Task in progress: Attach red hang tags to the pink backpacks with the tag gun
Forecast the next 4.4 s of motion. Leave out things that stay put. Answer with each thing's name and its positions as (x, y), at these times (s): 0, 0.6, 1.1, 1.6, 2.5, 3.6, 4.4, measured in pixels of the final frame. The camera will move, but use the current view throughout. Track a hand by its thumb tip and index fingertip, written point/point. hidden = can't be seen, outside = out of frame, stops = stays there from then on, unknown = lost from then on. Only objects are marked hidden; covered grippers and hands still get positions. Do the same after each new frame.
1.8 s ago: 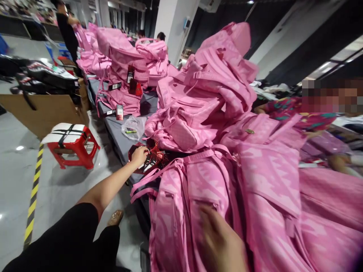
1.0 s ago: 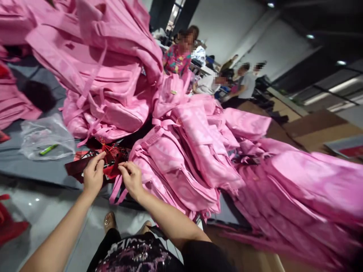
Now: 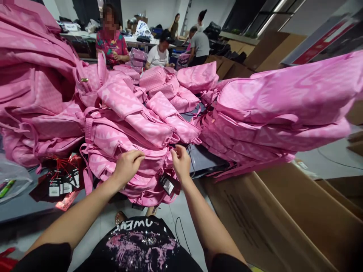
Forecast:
black and red hang tag with white barcode label: hidden (156, 170) (174, 153) (172, 152) (176, 157) (178, 159) (181, 156)
left hand: (143, 157)/(146, 159) (172, 142)/(173, 144) (173, 150)/(170, 141) (170, 140)/(171, 141) (175, 144)/(175, 144) (172, 147)/(171, 147) (174, 147)/(174, 147)
right hand: (170, 152)/(172, 148) (177, 144)/(173, 142) (194, 132)/(191, 134) (186, 138)/(182, 140) (182, 141)/(180, 144) (179, 145)/(178, 148) (179, 143)/(179, 145)

